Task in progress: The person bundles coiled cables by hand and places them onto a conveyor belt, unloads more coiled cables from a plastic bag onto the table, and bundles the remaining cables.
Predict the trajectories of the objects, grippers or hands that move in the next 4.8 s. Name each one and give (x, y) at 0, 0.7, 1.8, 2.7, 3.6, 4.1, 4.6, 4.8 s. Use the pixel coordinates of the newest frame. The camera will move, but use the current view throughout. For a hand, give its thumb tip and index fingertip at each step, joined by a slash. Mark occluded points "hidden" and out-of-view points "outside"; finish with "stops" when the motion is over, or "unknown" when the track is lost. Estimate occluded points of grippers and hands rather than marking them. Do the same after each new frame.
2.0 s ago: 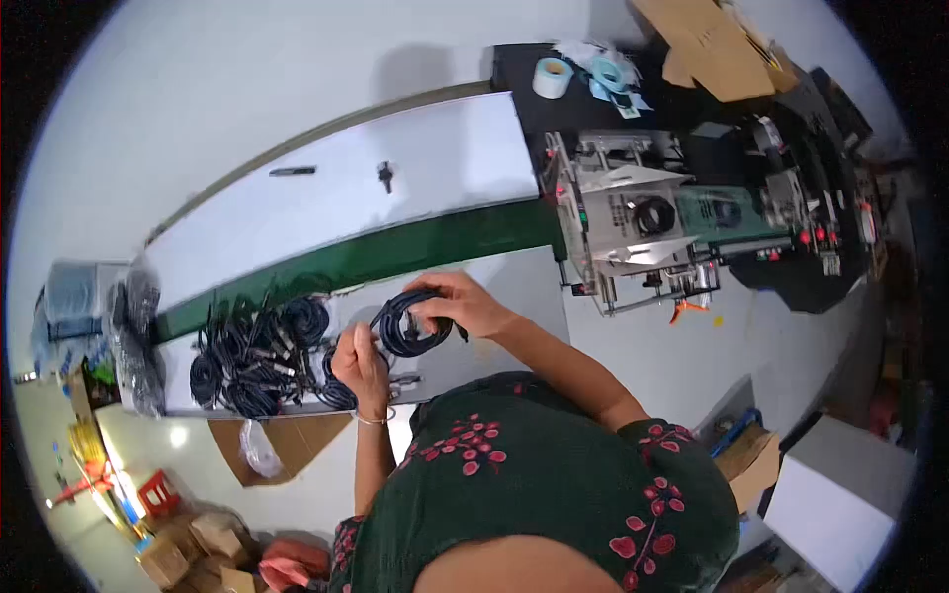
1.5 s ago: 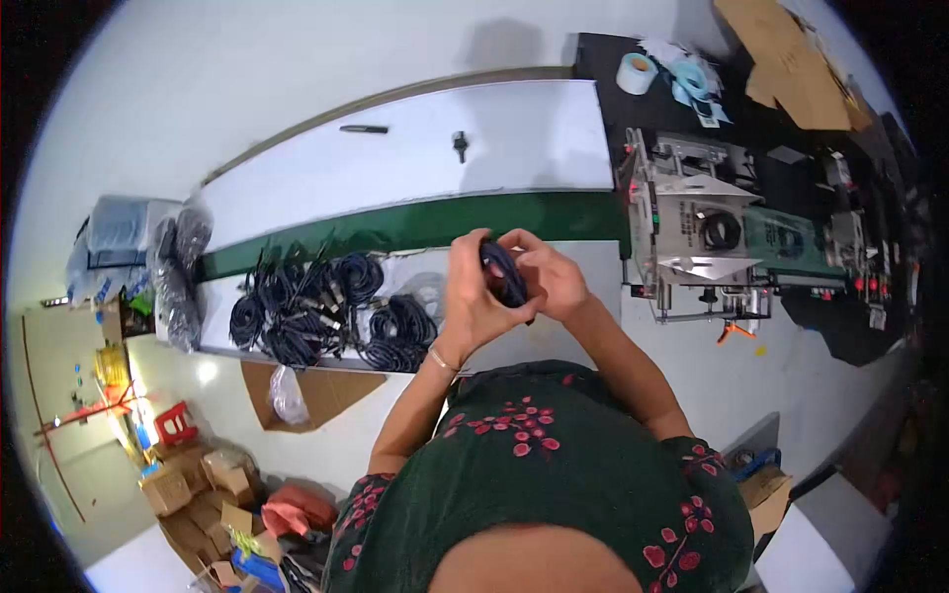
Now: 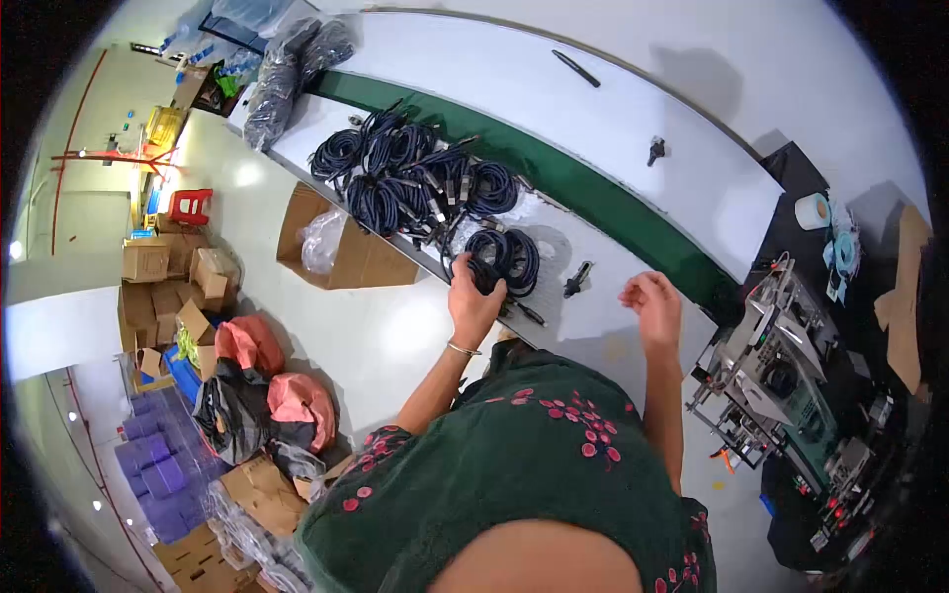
coiled black cable: (480, 276) (555, 267) (613, 236) (692, 275) hidden hidden hidden hidden
coiled black cable: (486, 249) (486, 249) (486, 249) (490, 252) (555, 299) (576, 304) (614, 278) (616, 267)
left hand: (494, 283)/(468, 260) (513, 273)/(528, 234) (607, 247)/(617, 215) (509, 276)/(510, 250) (560, 284)/(567, 249) (565, 282)/(570, 256) (602, 260)/(601, 230) (620, 290)/(589, 210)
right hand: (644, 280)/(637, 281) (582, 267)/(578, 257) (676, 291)/(674, 277) (677, 308)/(672, 305) (590, 278)/(585, 267) (628, 299)/(625, 293) (622, 296)/(621, 305) (618, 304)/(629, 286)

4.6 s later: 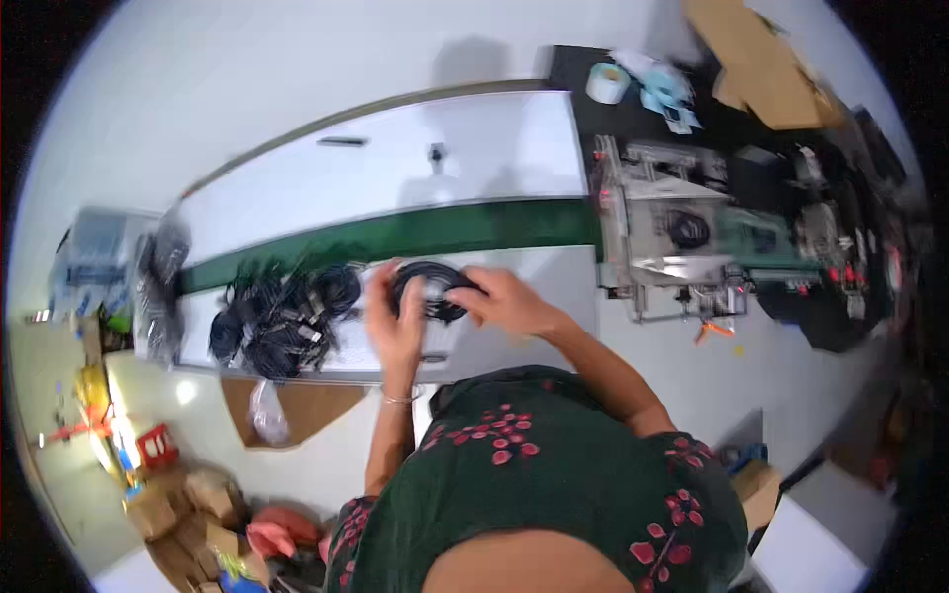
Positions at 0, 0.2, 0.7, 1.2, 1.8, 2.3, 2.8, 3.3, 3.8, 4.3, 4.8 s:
coiled black cable: (430, 292) (419, 285) (393, 250) (480, 220) (547, 222) hidden hidden hidden hidden hidden hidden
coiled black cable: (384, 325) (384, 325) (384, 325) (384, 325) (392, 329) (373, 337) (419, 299) (418, 299) (426, 297) (450, 276) (450, 280)
left hand: (413, 287)/(397, 265) (450, 295)/(379, 258) (431, 254)/(409, 231) (498, 242)/(475, 207) (393, 354)/(393, 331) (380, 343)/(378, 337) (386, 303)/(393, 284) (426, 328)/(410, 289) (429, 305)/(412, 278) (445, 282)/(438, 259) (451, 281)/(442, 265)
right hand: (453, 299)/(463, 305) (451, 308)/(450, 288) (456, 304)/(449, 274) (526, 297)/(521, 285) (494, 295)/(489, 285) (477, 306)/(469, 290) (433, 291)/(432, 285) (434, 283)/(436, 285) (437, 290)/(439, 284) (462, 270)/(459, 267) (457, 276)/(455, 269)

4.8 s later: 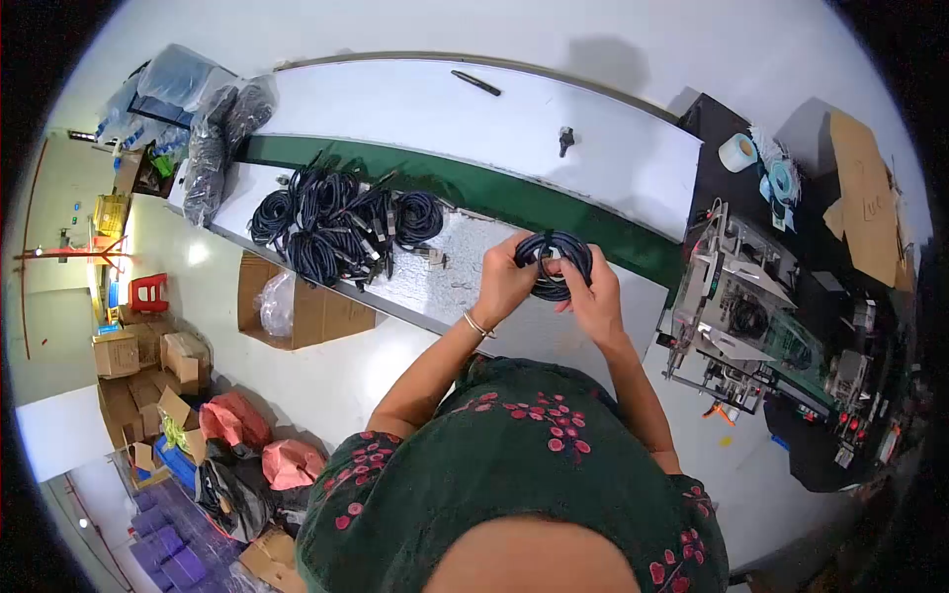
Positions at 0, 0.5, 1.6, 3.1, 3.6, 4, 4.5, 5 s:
coiled black cable: (553, 264) (557, 256) (537, 240) (638, 254) hidden hidden hidden hidden
coiled black cable: (308, 256) (308, 256) (308, 256) (308, 256) (283, 267) (321, 266) (517, 311) (541, 349)
left hand: (546, 264)/(544, 245) (544, 251)/(543, 228) (550, 249)/(541, 212) (384, 231)/(368, 217) (284, 275)/(278, 269) (289, 270)/(297, 251) (491, 296)/(496, 244) (545, 326)/(565, 272)
right hand: (565, 265)/(563, 256) (568, 261)/(569, 249) (543, 285)/(537, 250) (625, 286)/(620, 279) (585, 292)/(580, 282) (502, 260)/(492, 248) (513, 301)/(527, 282) (547, 329)/(548, 321)

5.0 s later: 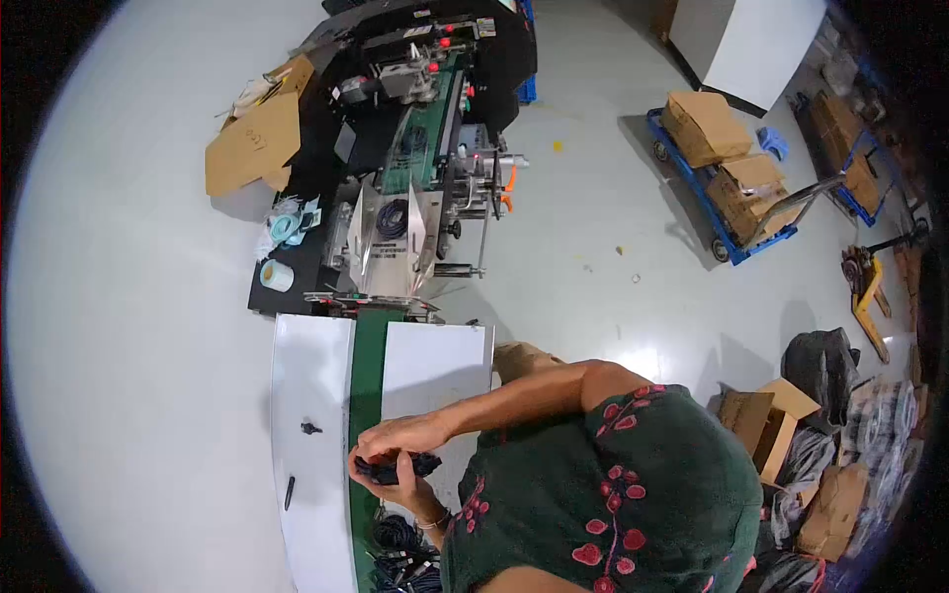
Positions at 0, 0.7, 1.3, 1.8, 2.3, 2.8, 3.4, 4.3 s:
coiled black cable: (394, 466) (348, 416) (342, 372) (342, 372) hidden hidden hidden hidden
coiled black cable: hidden outside outside outside outside (360, 523) (359, 488) (347, 416)
left hand: (397, 454)/(353, 447) (379, 405)/(352, 395) (390, 532)/(371, 535) outside outside (372, 529)/(365, 512) (374, 475)/(337, 478) (376, 536)/(361, 545)
right hand: (379, 464)/(380, 460) (397, 397)/(398, 400) (404, 428)/(402, 431) (419, 462)/(418, 463) (373, 487)/(372, 489) (368, 505)/(356, 502) (358, 473)/(345, 473) (380, 406)/(380, 409)

